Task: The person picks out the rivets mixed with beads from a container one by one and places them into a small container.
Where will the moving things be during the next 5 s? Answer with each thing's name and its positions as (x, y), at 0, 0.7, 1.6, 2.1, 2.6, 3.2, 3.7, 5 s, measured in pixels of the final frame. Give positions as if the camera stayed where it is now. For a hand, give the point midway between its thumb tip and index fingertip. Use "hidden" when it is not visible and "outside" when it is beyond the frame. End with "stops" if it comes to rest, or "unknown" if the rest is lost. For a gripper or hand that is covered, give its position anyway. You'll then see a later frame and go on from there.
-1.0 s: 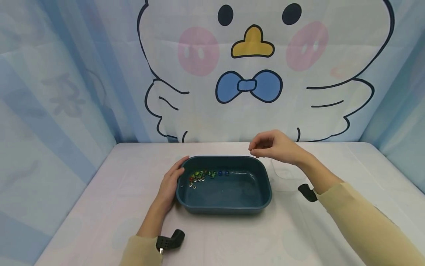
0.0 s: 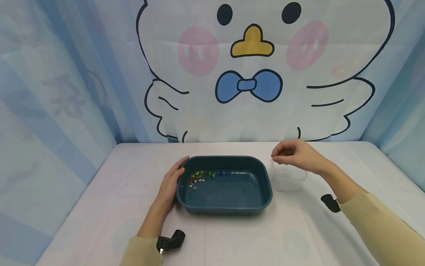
small silver rivet: (272, 158) (279, 161) (280, 172) stops
right hand: (274, 159) (280, 161) (275, 153) (264, 149) (253, 146) (240, 144) (229, 144) (204, 152)

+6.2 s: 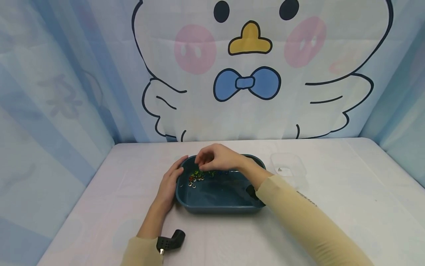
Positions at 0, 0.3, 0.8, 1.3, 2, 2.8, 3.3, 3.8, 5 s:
small silver rivet: (202, 179) (202, 179) (202, 179) (202, 179) (202, 180) (203, 184) (203, 185) (203, 188) (202, 190)
right hand: (200, 166) (202, 169) (203, 173) (203, 176) (204, 178) (204, 181) (205, 183) (205, 187) (204, 188)

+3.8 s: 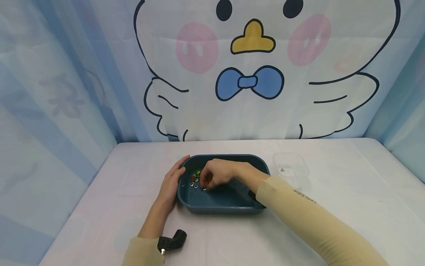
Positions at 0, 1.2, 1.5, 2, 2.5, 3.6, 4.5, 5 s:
small silver rivet: (205, 188) (204, 190) (202, 188) (201, 185) (200, 181) (200, 164) (218, 154) (232, 152)
right hand: (206, 187) (206, 188) (204, 187) (203, 184) (203, 180) (203, 164) (221, 155) (234, 152)

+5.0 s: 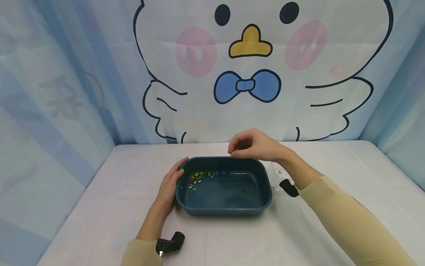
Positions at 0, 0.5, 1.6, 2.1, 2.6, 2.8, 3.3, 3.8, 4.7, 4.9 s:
small silver rivet: (230, 154) (244, 155) (270, 156) (278, 158) (281, 161) (281, 161) (276, 187) stops
right hand: (232, 154) (245, 155) (271, 156) (279, 158) (282, 161) (282, 160) (281, 155) (273, 153) (255, 146) (249, 144)

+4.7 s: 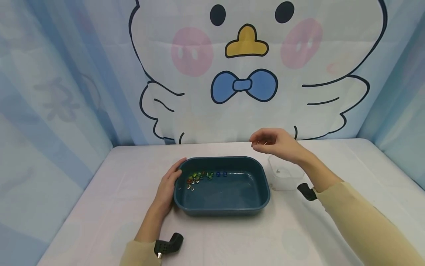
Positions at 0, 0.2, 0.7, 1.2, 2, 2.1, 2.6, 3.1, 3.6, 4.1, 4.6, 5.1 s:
right hand: (253, 146) (246, 143) (232, 142) (219, 142) (202, 150) (201, 151) (199, 160) (198, 170) (199, 174) (199, 179) stops

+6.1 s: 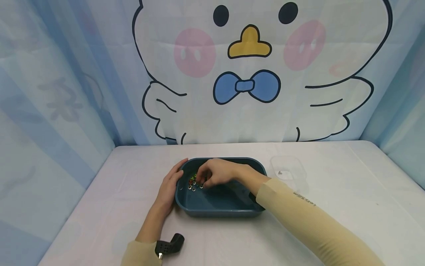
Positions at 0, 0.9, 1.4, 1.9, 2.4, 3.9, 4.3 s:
small silver rivet: (201, 187) (202, 190) (204, 192) (204, 193) (201, 188) (198, 176) (201, 169)
right hand: (202, 184) (203, 188) (205, 191) (205, 191) (203, 188) (202, 175) (204, 169)

